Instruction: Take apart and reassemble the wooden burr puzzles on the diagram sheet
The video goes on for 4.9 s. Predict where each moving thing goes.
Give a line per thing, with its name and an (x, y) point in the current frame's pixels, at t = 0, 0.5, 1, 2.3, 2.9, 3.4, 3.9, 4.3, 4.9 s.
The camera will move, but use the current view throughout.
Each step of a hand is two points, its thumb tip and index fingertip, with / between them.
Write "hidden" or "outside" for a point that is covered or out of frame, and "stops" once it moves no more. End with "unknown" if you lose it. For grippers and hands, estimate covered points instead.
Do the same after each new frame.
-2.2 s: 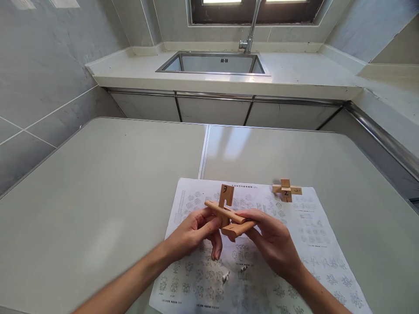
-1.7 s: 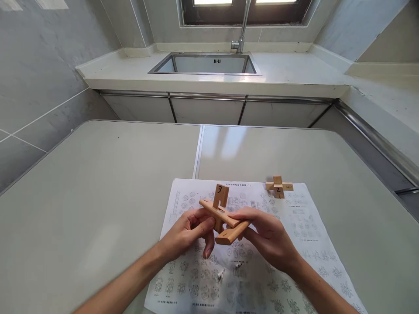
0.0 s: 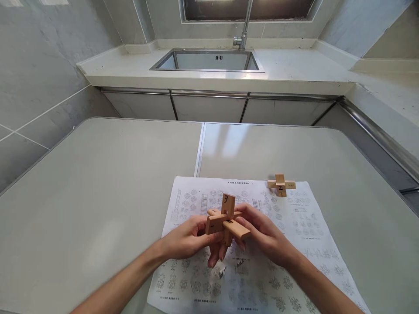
dark wooden slotted puzzle slat marked 1: (217, 223) (240, 195) (264, 180) stops
dark wooden notched puzzle slat: (228, 214) (241, 196) (264, 182) stops
dark wooden notched puzzle slat: (236, 228) (234, 188) (264, 185) stops
left hand: (229, 236)/(229, 253) (230, 236)/(232, 246) (230, 237)/(231, 238) stops
right hand: (237, 217)/(228, 220) (248, 201)/(240, 203) (262, 189)/(255, 187) (249, 200)/(246, 200) stops

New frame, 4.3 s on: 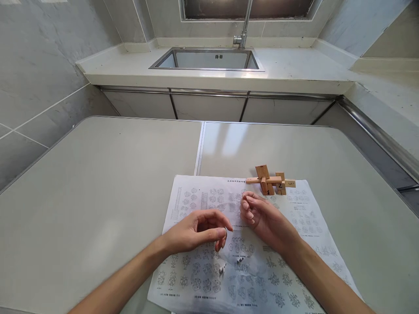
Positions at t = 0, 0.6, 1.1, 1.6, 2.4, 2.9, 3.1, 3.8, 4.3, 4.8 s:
right hand: (247, 197)/(245, 197) (247, 197)/(245, 197) (247, 197)/(245, 198) (247, 197)/(245, 197) (247, 198)/(245, 198) (247, 198)/(245, 198) (247, 198)/(245, 198) (275, 192)/(279, 211) (316, 178)/(315, 204) (309, 177)/(298, 170)

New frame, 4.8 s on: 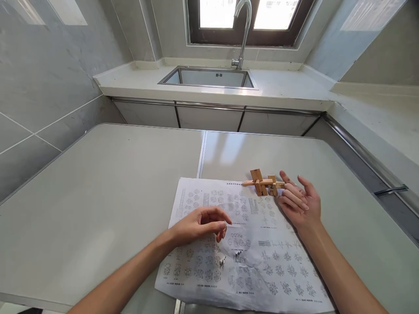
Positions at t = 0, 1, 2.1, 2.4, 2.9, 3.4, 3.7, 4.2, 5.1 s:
light wooden notched puzzle block: (272, 185) (282, 199) (223, 210) (222, 210) (224, 224) (222, 216) (223, 215) (221, 211) (226, 218)
light wooden notched puzzle block: hidden (283, 192) (225, 200) (226, 201) (220, 211) (221, 214) (222, 214) (216, 207) (219, 213)
light wooden notched puzzle block: (280, 185) (274, 197) (229, 211) (218, 208) (233, 228) (230, 217) (231, 216) (232, 214) (235, 221)
left hand: (229, 225)/(230, 228) (227, 225)/(230, 226) (228, 220)/(225, 198) (232, 236)/(225, 195) (232, 257)/(233, 208) (235, 241)/(226, 202) (236, 242)/(228, 201) (233, 241)/(224, 197) (234, 251)/(233, 203)
right hand: (296, 179)/(288, 172) (296, 189)/(295, 202) (230, 217)/(229, 216) (231, 219)/(230, 217) (228, 230)/(227, 234) (227, 222)/(228, 222) (226, 222)/(230, 226) (228, 230)/(221, 207) (226, 231)/(225, 232)

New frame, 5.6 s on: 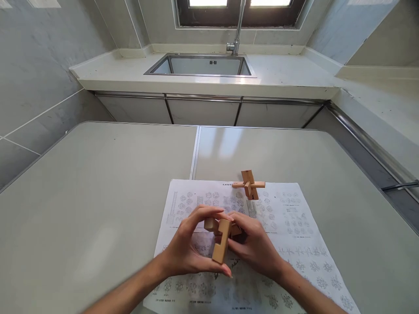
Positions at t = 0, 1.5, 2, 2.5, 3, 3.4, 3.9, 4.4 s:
light wooden notched puzzle block: (221, 241) (211, 216) (212, 217) (206, 222) (208, 224) (204, 219) (187, 209) (161, 196)
light wooden notched puzzle block: (211, 225) (226, 207) (226, 207) (214, 218) (210, 216) (208, 212) (194, 210) (167, 196)
light wooden notched puzzle block: (234, 229) (247, 203) (230, 213) (221, 235) (216, 230) (214, 221) (199, 202) (174, 188)
left hand: (234, 282)/(226, 213) (218, 229)/(216, 205) (219, 232)/(219, 203) (223, 247)/(223, 205) (220, 237)/(224, 208) (216, 226)/(216, 201) (199, 207)/(205, 194) (177, 195)/(175, 171)
right hand: (220, 234)/(220, 232) (240, 207)/(242, 200) (234, 211)/(228, 196) (227, 225)/(217, 213) (228, 224)/(219, 218) (227, 223)/(220, 221) (227, 222)/(220, 223) (232, 221)/(223, 222)

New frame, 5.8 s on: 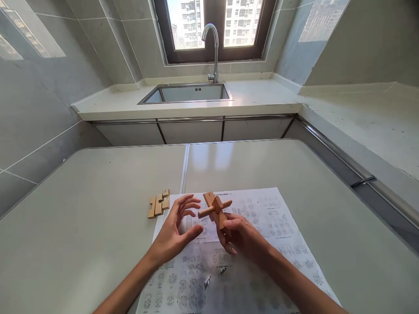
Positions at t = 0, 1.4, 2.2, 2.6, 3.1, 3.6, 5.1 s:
dark wooden slotted puzzle slat marked 1: (217, 212) (201, 228) (200, 234) (199, 242) (197, 242) (201, 238) (212, 215)
dark wooden notched puzzle slat: (215, 209) (207, 228) (207, 232) (207, 241) (205, 242) (201, 226) (191, 215)
dark wooden notched puzzle slat: (218, 206) (210, 225) (211, 233) (212, 241) (211, 241) (212, 237) (190, 223)
left hand: (202, 227)/(197, 198) (216, 254)/(206, 207) (212, 251)/(207, 212) (216, 265)/(206, 216) (216, 269)/(206, 217) (211, 258)/(202, 210) (183, 208)/(201, 200)
right hand: (222, 223)/(228, 234) (215, 220)/(212, 224) (215, 222)/(211, 226) (215, 228)/(212, 231) (216, 228)/(214, 234) (217, 228)/(215, 234) (222, 219)/(220, 214)

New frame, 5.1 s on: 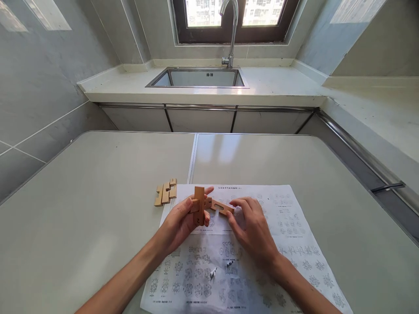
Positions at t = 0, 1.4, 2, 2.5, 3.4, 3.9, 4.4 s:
dark wooden slotted puzzle slat marked 1: (219, 207) (219, 209) (219, 209) (219, 209) (219, 218) (219, 224) (220, 226)
dark wooden notched puzzle slat: (199, 206) (204, 208) (219, 235) (220, 235) (222, 233) (220, 239) (220, 239)
dark wooden notched puzzle slat: (198, 214) (228, 198) (226, 201) (224, 201) (220, 207) (218, 211) (221, 216)
left hand: (193, 198)/(211, 191) (200, 206)/(206, 221) (219, 237)/(215, 239) (215, 233)/(211, 235) (216, 232)/(213, 227) (218, 235)/(212, 231) (217, 233)/(219, 218)
right hand: (230, 212)/(228, 207) (238, 199)/(237, 204) (236, 203)/(234, 205) (235, 204)/(231, 203) (231, 209)/(223, 207) stops

